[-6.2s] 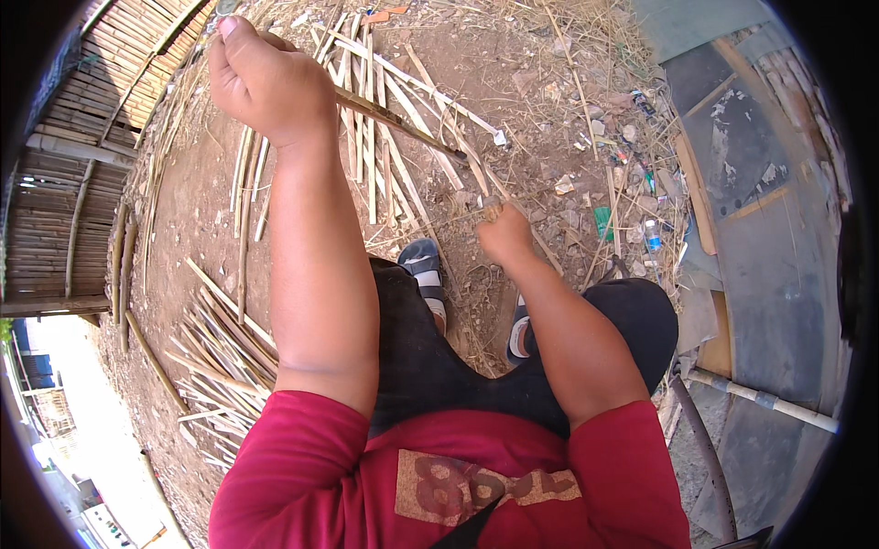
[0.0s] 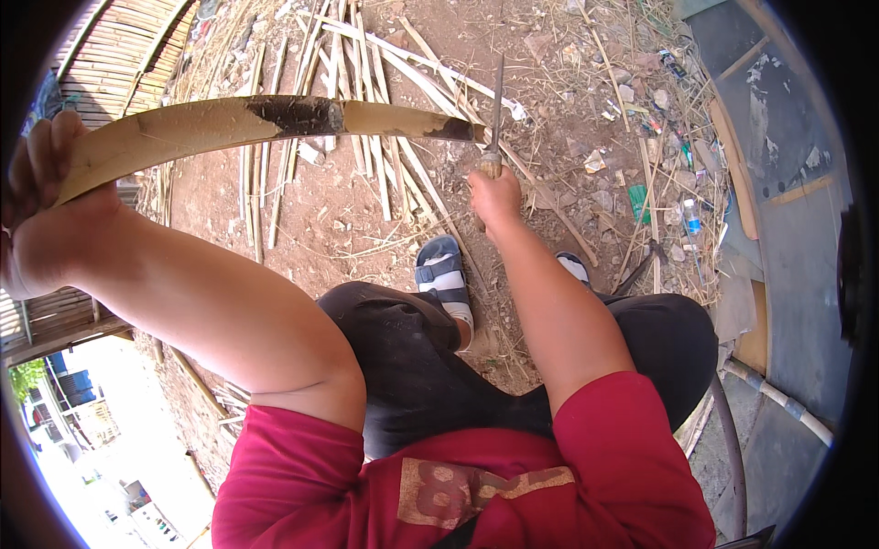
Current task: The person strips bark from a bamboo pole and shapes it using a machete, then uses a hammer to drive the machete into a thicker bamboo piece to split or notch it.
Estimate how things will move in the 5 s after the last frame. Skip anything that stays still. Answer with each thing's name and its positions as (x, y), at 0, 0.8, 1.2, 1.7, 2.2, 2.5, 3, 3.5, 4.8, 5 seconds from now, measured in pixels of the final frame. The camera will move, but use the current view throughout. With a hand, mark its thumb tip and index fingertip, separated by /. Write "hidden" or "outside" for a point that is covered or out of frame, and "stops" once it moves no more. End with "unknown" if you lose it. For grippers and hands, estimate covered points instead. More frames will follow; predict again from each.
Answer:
split bamboo slat: (295, 117) (364, 41) (390, 42) (370, 92) (149, 203) (163, 206) (182, 187) (361, 85) (624, 156) (612, 152)
machete with wooden handle: (496, 130) (777, 114) (771, 122) (736, 131) (711, 94) (688, 77) (673, 49) outside hidden hidden
right hand: (470, 175)/(476, 175) (730, 99)/(733, 106) (731, 110)/(727, 113) (702, 132)/(702, 133) (683, 121)/(683, 121) (667, 116)/(669, 112) (660, 109)/(664, 100) (699, 133)/(692, 95) (785, 266)/(779, 210) (780, 263)/(773, 208)

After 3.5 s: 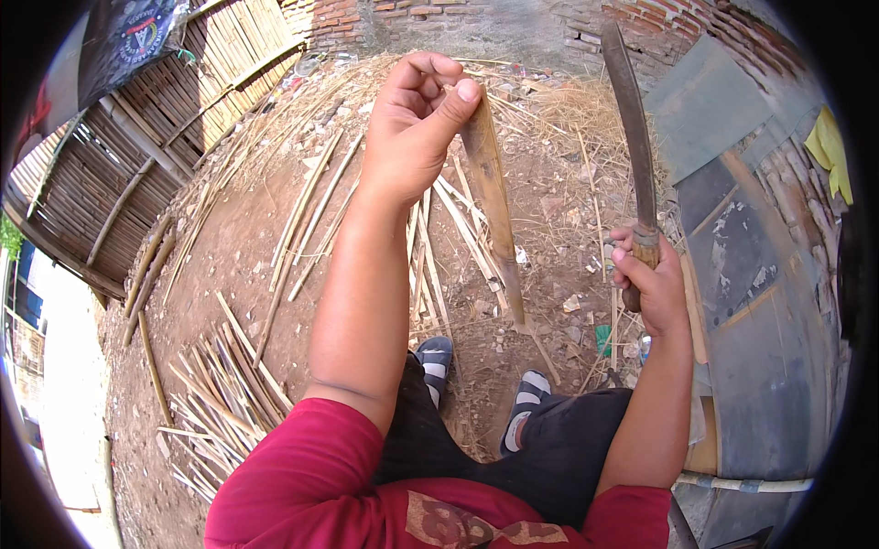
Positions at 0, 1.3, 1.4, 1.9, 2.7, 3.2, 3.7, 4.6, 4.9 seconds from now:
split bamboo slat: (494, 206) (551, 235) (550, 237) (565, 235) (563, 242) (560, 192) (541, 247) (533, 254) (522, 242)
machete with wooden handle: (641, 172) (671, 171) (656, 169) (650, 175) (648, 189) (588, 155) (487, 127) (392, 121) (380, 82)
left hand: (478, 86)/(457, 71) (547, 139)/(550, 105) (539, 144)/(544, 104) (570, 142)/(548, 98) (578, 139)/(547, 98) (611, 248)/(547, 263) (465, 202)/(441, 210) (355, 174)/(353, 185) (346, 179)/(323, 174)
right hand: (615, 253)/(619, 236) (646, 293)/(649, 276) (641, 291)/(645, 276) (647, 291)/(652, 259) (663, 320)/(694, 230) (561, 267)/(658, 185) (544, 214)/(613, 154) (636, 281)/(663, 253) (619, 436)/(628, 435)

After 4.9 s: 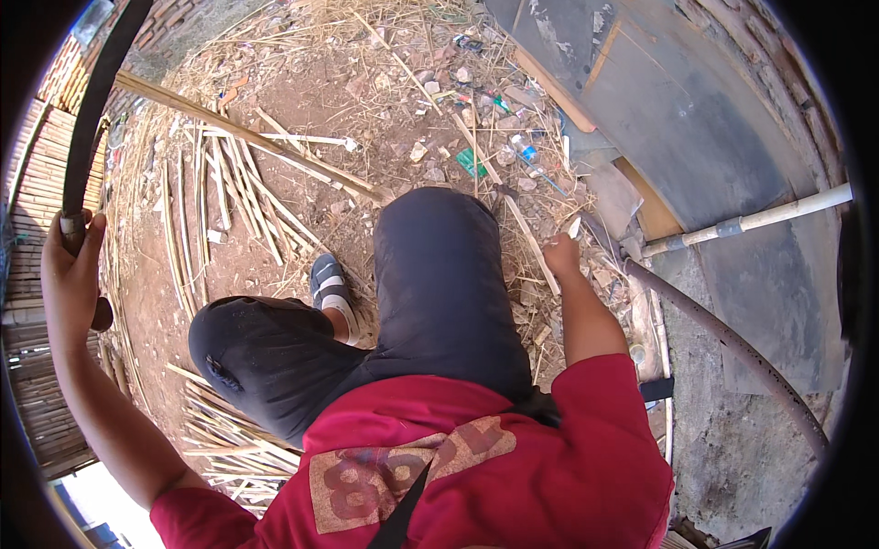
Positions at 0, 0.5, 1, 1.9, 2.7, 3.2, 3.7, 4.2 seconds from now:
split bamboo slat: (254, 140) (256, 128) (220, 136) (221, 124) (208, 139) (215, 136) (220, 132) (223, 133)
machete with wooden handle: (82, 148) (86, 148) (98, 147) (120, 84) (127, 97) (136, 105) (148, 105) (154, 111)
hammer with dark handle: (499, 200) (494, 218) (495, 146) hidden outside hidden outside outside
left hand: (101, 215)/(95, 224) (96, 220)/(87, 224) (103, 240)/(90, 240) (100, 183)/(98, 171) (106, 196)/(108, 182) (119, 195)/(122, 179) (127, 196)/(131, 180) (136, 197)/(136, 185)
right hand: (548, 242)/(559, 237) (469, 247)/(485, 251) (481, 250)/(495, 251) outside unknown

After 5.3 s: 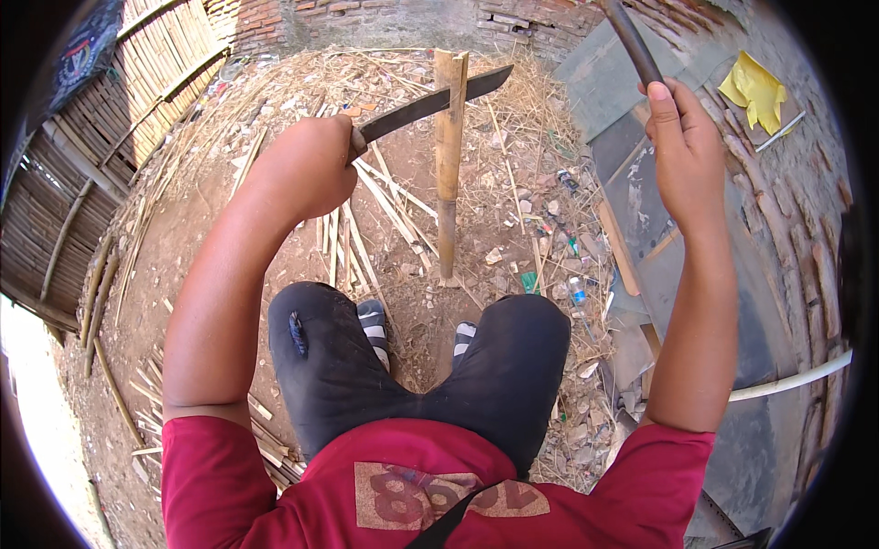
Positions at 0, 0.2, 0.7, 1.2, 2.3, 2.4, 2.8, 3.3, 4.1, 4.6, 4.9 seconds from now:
split bamboo slat: (448, 169) (456, 169) (451, 171) (455, 168) (462, 173) (461, 176) (457, 179) (458, 179) (463, 176) (435, 177) (463, 159)
machete with wooden handle: (405, 115) (418, 118) (411, 132) (416, 143) (426, 177) (430, 178) (426, 176) (432, 184) (434, 193) (404, 178) (434, 145)
hammer with dark handle: (632, 41) (565, 99) (630, 64) (548, 126) (529, 173) (554, 142) (570, 137) (596, 129) (532, 194) (584, 152) (620, 122)
left hand: (338, 164)/(347, 155) (343, 167)/(351, 158) (348, 177)/(355, 170) (347, 185)/(353, 178) (369, 208)/(375, 203) (370, 210)/(376, 205) (373, 213)/(376, 207) (377, 222)/(381, 215) (382, 226)/(383, 219) (386, 213)/(362, 211) (397, 179)/(380, 173)
right hand: (640, 93)/(635, 98) (616, 130)/(616, 132) (636, 123)/(634, 128) (592, 157)/(597, 157) (574, 183)/(581, 182) (581, 181)/(586, 183) (589, 184)/(589, 184) (592, 187)/(594, 185) (551, 224)/(559, 224) (593, 192)/(581, 199) (620, 159)/(603, 163)

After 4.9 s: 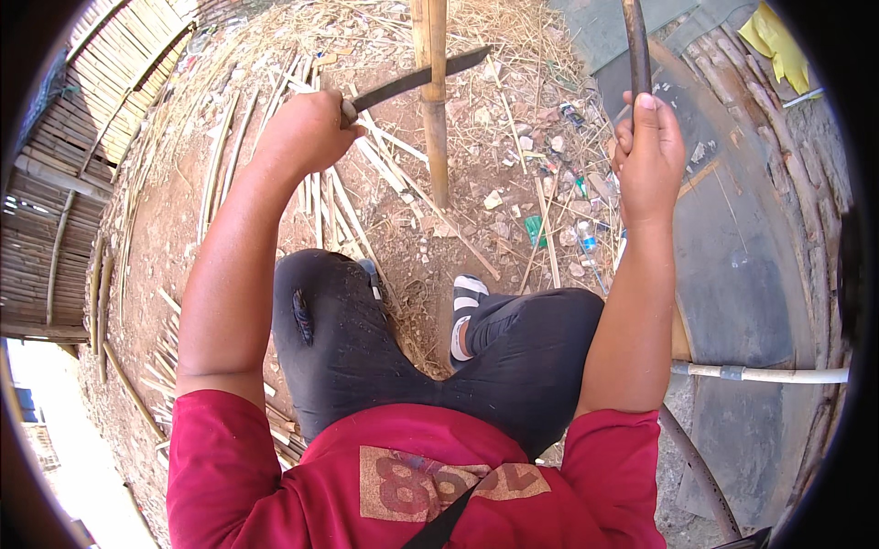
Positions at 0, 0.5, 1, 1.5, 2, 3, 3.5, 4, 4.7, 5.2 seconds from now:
split bamboo slat: (434, 99) (445, 102) (446, 104) (452, 112) (449, 116) (443, 117) (444, 126) (438, 121) (444, 121) (436, 132)
machete with wooden handle: (396, 86) (412, 92) (410, 102) (417, 116) (420, 122) (413, 122) (416, 127) (410, 126) (418, 131) (412, 136)
hammer with dark handle: (637, 48) (529, 92) (571, 65) (533, 105) (562, 76) (535, 92) (569, 71) (518, 108) (518, 111) (562, 81)
left hand: (354, 134)/(334, 129) (361, 127)/(351, 124) (352, 136)/(359, 134) (364, 151)/(363, 148) (362, 165)/(367, 160) (357, 163)/(362, 160) (363, 167)/(367, 161) (357, 168)/(361, 164) (365, 173)/(370, 168) (365, 181)/(370, 174)
right hand: (639, 96)/(616, 99) (557, 120)/(561, 120) (573, 121)/(575, 118) (558, 132)/(563, 133) (570, 130)/(576, 131) (556, 132)/(562, 130) (560, 124)/(560, 130) (535, 138)/(545, 136) (540, 141)/(549, 137) (567, 128)/(570, 126)

